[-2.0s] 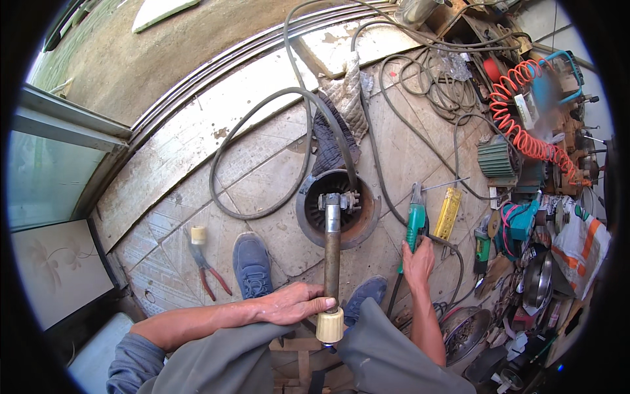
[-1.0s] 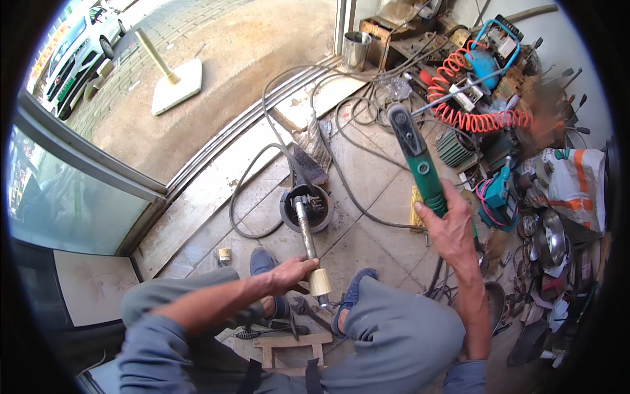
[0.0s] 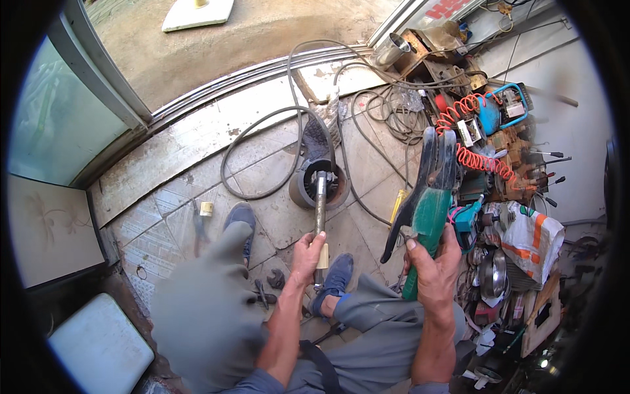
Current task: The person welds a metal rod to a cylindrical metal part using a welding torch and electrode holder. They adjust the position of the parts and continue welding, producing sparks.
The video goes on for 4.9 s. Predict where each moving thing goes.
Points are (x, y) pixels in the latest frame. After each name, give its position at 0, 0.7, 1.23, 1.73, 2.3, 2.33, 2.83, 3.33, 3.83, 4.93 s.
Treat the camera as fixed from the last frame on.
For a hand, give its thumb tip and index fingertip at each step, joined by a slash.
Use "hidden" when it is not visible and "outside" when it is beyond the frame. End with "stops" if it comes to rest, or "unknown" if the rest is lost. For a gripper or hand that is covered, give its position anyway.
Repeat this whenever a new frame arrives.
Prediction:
green and black electrode holder: (430, 210) (467, 224) (477, 229) (473, 225) (470, 224) (470, 224) (469, 225) (466, 224) (424, 230) (386, 228)
metal rod with cream sleeve: (321, 227) (315, 226) (307, 224) (310, 227) (312, 226) (312, 226) (315, 228) (316, 226) (319, 224) (322, 221)
left hand: (320, 234)/(322, 241) (299, 238)/(316, 238) (293, 244)/(302, 245) (301, 250)/(309, 249) (306, 252)/(313, 250) (306, 252)/(313, 251) (308, 253)/(317, 252) (310, 250)/(317, 249) (315, 248)/(324, 249) (318, 242)/(327, 244)
right hand: (411, 239)/(422, 230) (445, 246)/(451, 239) (454, 252)/(459, 246) (450, 249)/(456, 239) (447, 249)/(453, 240) (447, 249)/(453, 240) (446, 252)/(453, 239) (443, 250)/(449, 239) (412, 247)/(405, 249) (376, 242)/(375, 249)

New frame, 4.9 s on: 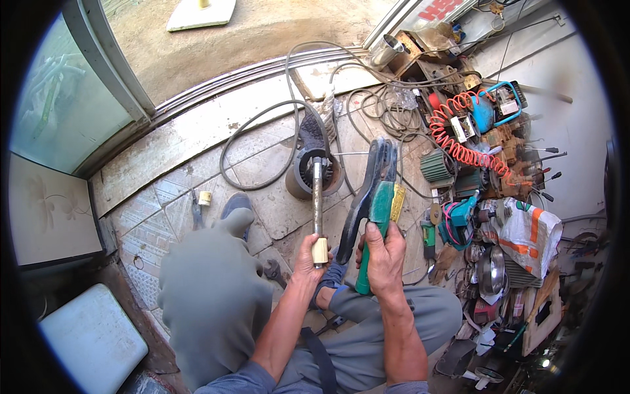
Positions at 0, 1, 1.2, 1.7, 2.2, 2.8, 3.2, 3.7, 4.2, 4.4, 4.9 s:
green and black electrode holder: (378, 210) (370, 208) (368, 208) (367, 208) (366, 207) (365, 208) (366, 208) (376, 203) stops

